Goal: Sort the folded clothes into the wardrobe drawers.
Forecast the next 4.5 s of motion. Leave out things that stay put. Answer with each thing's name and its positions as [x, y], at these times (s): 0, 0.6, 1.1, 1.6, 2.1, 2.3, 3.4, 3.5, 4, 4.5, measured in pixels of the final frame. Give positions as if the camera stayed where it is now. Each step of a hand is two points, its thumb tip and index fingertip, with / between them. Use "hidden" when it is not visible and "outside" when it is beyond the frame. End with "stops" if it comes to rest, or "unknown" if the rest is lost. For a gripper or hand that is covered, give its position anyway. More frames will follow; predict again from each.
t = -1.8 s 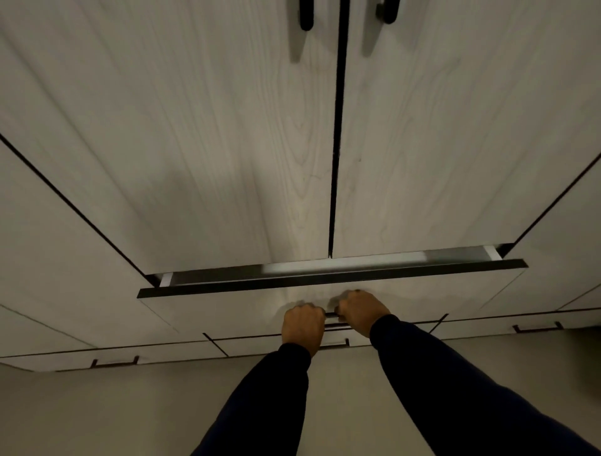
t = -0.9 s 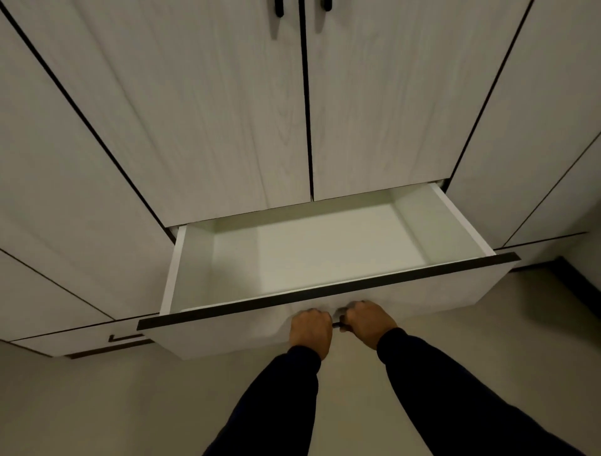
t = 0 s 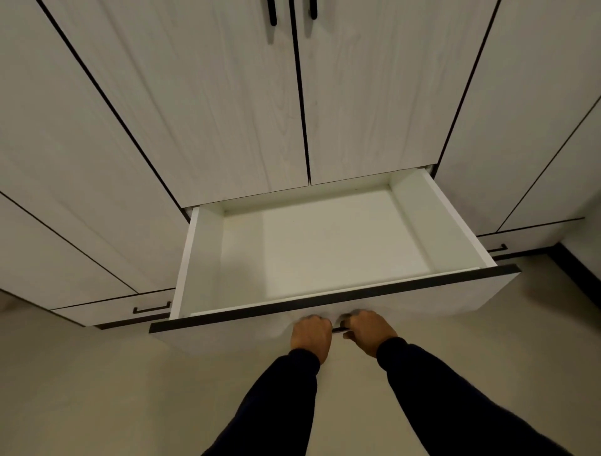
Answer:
light wood drawer with black handle: [331, 268] [357, 287] stops
left hand: [321, 328]/[319, 326] [477, 348]/[472, 319] unknown
right hand: [345, 331]/[340, 321] [502, 348]/[515, 323] unknown

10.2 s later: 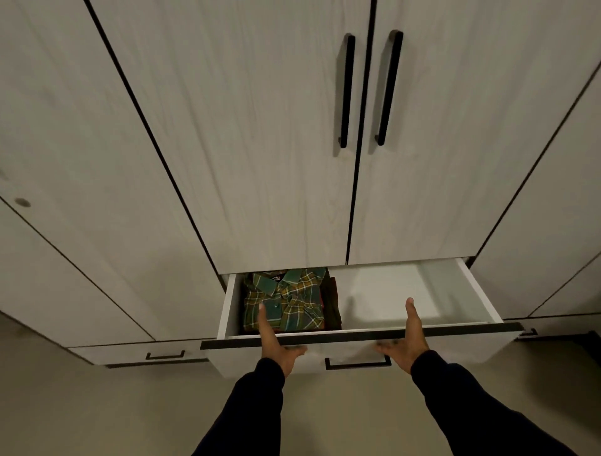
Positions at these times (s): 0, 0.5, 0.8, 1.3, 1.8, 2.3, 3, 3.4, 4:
light wood drawer with black handle: [359, 324] [347, 295] [346, 288] [342, 278] stops
light wood drawer with black handle: hidden [337, 304] [337, 304] [337, 304] [337, 304] [341, 311] [346, 336] [349, 370] [358, 411]
left hand: [266, 303]/[285, 312] [285, 266]/[290, 272] [289, 257]/[289, 263] [291, 258]/[291, 261] [323, 305]/[310, 294] [338, 333]/[337, 315] [348, 394]/[346, 383] outside/[355, 443] outside
right hand: [405, 296]/[403, 314] [375, 262]/[375, 272] [368, 261]/[367, 263] [362, 265]/[363, 261] [360, 304]/[369, 291] [346, 330]/[342, 315] [360, 391]/[357, 382] [364, 455]/[366, 440] outside

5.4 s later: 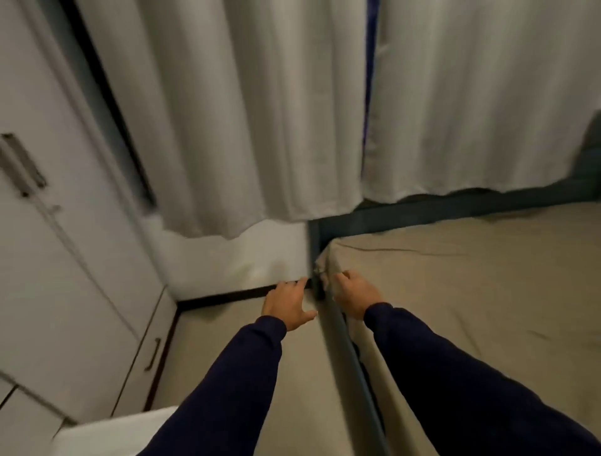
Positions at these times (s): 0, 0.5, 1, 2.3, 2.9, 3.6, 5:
folded black garment: hidden outside outside outside outside [392, 341] outside
left hand: [318, 308]/[304, 276] [558, 354]/[543, 300] outside outside outside [366, 341]/[342, 326] outside
right hand: [336, 296]/[336, 278] outside outside outside outside [427, 336]/[424, 320] outside

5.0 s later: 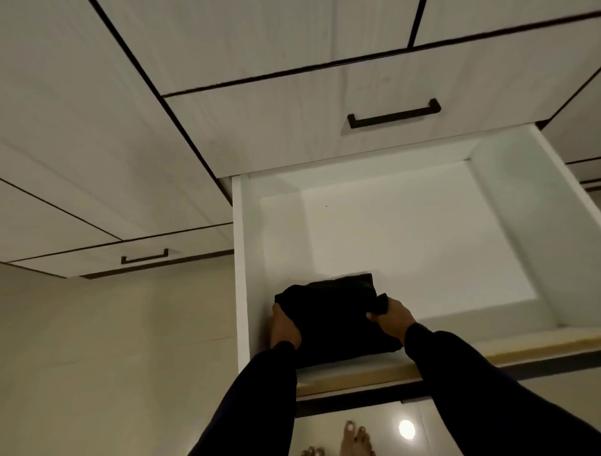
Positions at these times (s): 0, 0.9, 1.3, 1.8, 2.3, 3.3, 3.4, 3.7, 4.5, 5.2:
light wood drawer with black handle: [413, 273] [413, 273] [418, 263] [396, 219] [380, 182] [376, 173] stops
light wood drawer with black handle: hidden hidden hidden hidden hidden [367, 193] [367, 193] [363, 208] [374, 241] [384, 278]
left hand: [289, 322]/[280, 308] [364, 395]/[339, 415] [340, 331]/[323, 342] [331, 255]/[319, 246] [296, 198]/[275, 193] [330, 208]/[309, 187] [350, 220]/[340, 200] [353, 229]/[353, 214] [374, 296]/[372, 293] [386, 344]/[384, 344]
right hand: [366, 315]/[373, 309] [522, 361]/[518, 386] [506, 297]/[498, 315] [449, 191]/[439, 211] [414, 162]/[410, 165] [395, 203]/[389, 192] [389, 218]/[385, 211] [368, 230]/[366, 213] [383, 278]/[382, 276] [408, 379]/[408, 363]

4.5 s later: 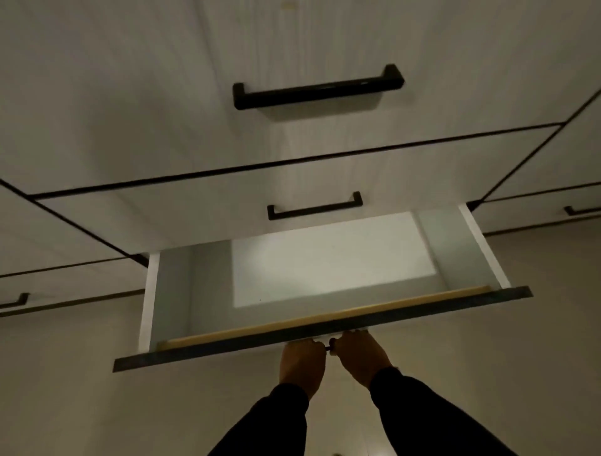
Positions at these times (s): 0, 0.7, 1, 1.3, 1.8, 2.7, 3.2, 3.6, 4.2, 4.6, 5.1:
light wood drawer with black handle: [321, 291] [330, 358] [338, 383] outside stops
left hand: [321, 374]/[317, 370] outside outside outside unknown
right hand: [336, 344]/[335, 339] outside outside outside unknown

